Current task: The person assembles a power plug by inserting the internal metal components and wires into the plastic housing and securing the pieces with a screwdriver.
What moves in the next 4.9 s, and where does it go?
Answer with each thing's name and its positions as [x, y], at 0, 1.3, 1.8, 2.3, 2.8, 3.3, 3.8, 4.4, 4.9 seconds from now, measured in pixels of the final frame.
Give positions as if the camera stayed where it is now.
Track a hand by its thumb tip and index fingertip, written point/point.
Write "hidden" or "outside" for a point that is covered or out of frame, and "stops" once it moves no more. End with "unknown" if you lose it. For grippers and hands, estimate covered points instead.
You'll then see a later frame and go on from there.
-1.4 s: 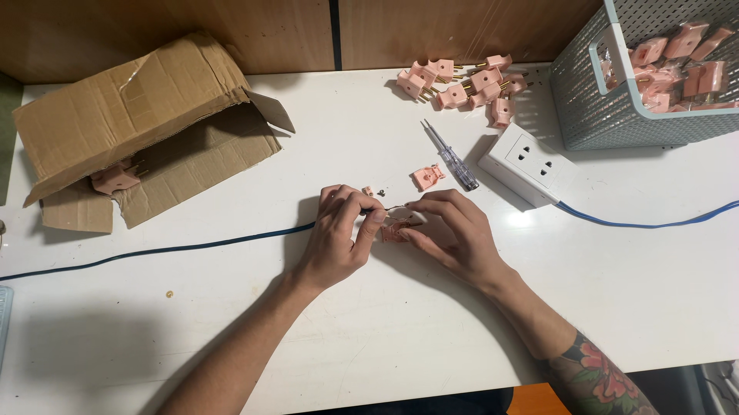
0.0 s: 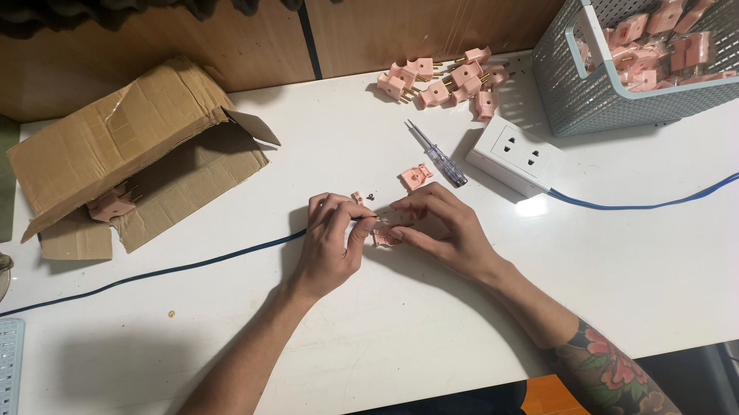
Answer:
right hand: [397, 233]/[396, 209] [396, 230]/[395, 223] [397, 230]/[400, 212] [400, 227]/[399, 220] [400, 227]/[398, 217] [399, 224]/[399, 218] [401, 227]/[401, 211] [406, 223]/[405, 217] [406, 221]/[404, 214]

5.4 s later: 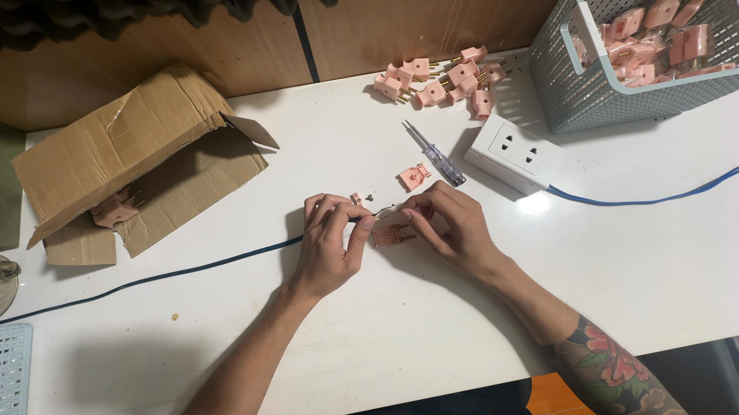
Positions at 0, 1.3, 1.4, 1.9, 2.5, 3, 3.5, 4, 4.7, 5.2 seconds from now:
left hand: [370, 218]/[369, 221] [373, 218]/[370, 223] [373, 220]/[370, 224] [383, 227]/[380, 229] [395, 246]/[376, 237] [393, 241]/[376, 236] [379, 229]/[369, 238] [378, 232]/[364, 233] [371, 218]/[369, 232] [375, 220]/[370, 238]
right hand: [406, 214]/[407, 210] [398, 229]/[398, 220] [398, 229]/[398, 219] [402, 224]/[400, 216] [410, 223]/[411, 214] [410, 224]/[409, 219] [404, 229]/[399, 222] [403, 221]/[399, 210] [408, 215]/[404, 207] [408, 217]/[404, 209]

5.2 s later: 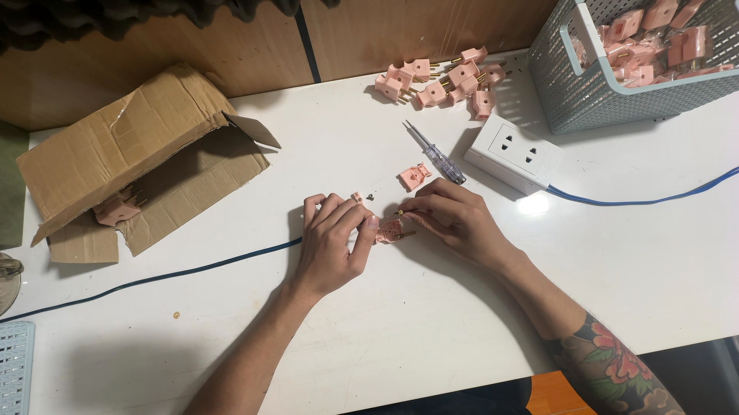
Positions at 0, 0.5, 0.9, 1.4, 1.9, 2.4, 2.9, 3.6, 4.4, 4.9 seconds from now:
brass plug pin: [402, 212] [401, 212] [398, 219] [397, 219] [397, 222] [393, 222] [393, 221] [396, 227] [400, 221] [399, 218]
left hand: [375, 218]/[370, 237] [376, 218]/[371, 237] [385, 225]/[385, 225] [382, 221]/[380, 223] [382, 221]/[380, 229] [382, 222]/[380, 233] [386, 228]/[387, 221] [390, 233]/[391, 227] [383, 239]/[380, 224] [380, 234]/[379, 223]

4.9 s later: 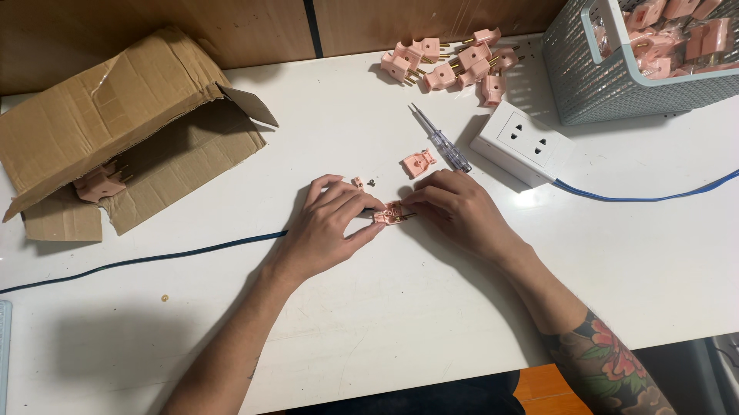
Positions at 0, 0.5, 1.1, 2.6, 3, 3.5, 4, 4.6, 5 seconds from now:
left hand: [380, 222]/[380, 210] [382, 222]/[383, 212] [383, 219]/[391, 208] [383, 219]/[398, 207] [382, 219]/[397, 212] [384, 220]/[396, 204] [384, 220]/[386, 211] [383, 220]/[387, 205] [391, 226]/[391, 195]
right hand: [412, 207]/[408, 203] [411, 208]/[405, 206] [408, 208]/[404, 205] [406, 206]/[404, 204] [409, 207]/[403, 205] [412, 205]/[404, 205] [412, 205]/[407, 206] [458, 160]/[469, 137] [460, 165]/[463, 152]

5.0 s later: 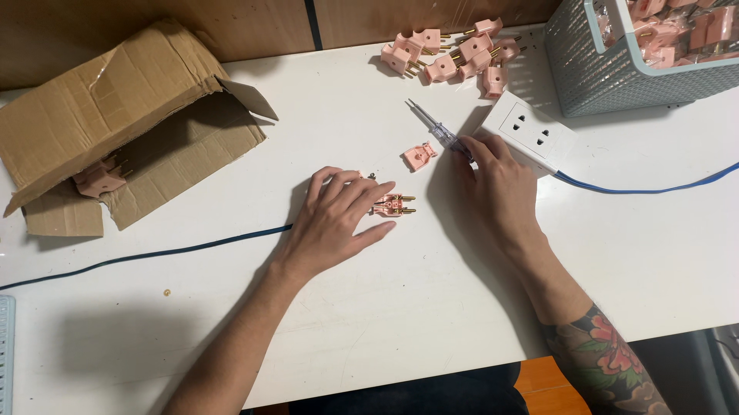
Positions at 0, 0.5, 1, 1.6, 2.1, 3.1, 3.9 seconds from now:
dark blue power cord: [193, 248] [187, 250] [186, 249] [185, 248] [180, 251] [174, 251] [174, 242]
clear-handled screwdriver: [442, 134] [472, 145] [432, 187] [417, 193] [401, 199] [400, 187] [400, 178]
right hand: [460, 158]/[463, 145] [467, 149]/[475, 131] [442, 191]/[437, 163] [417, 199]/[427, 170] [405, 191]/[398, 171] [408, 195]/[404, 171] [411, 189]/[404, 170]

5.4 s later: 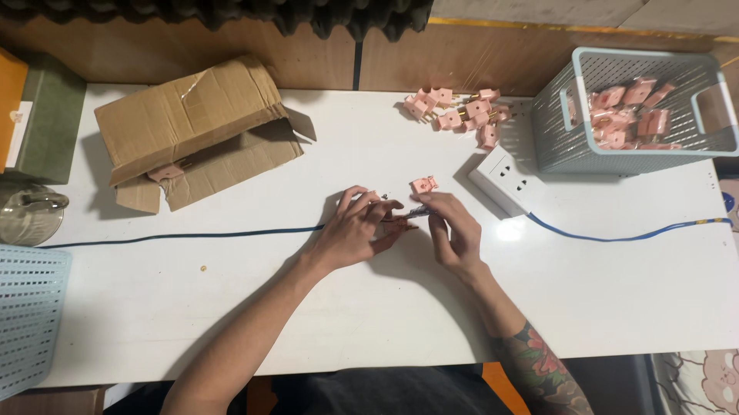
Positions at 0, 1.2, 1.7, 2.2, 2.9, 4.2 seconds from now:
clear-handled screwdriver: [413, 213] hidden hidden [425, 219] [430, 214] [433, 213]

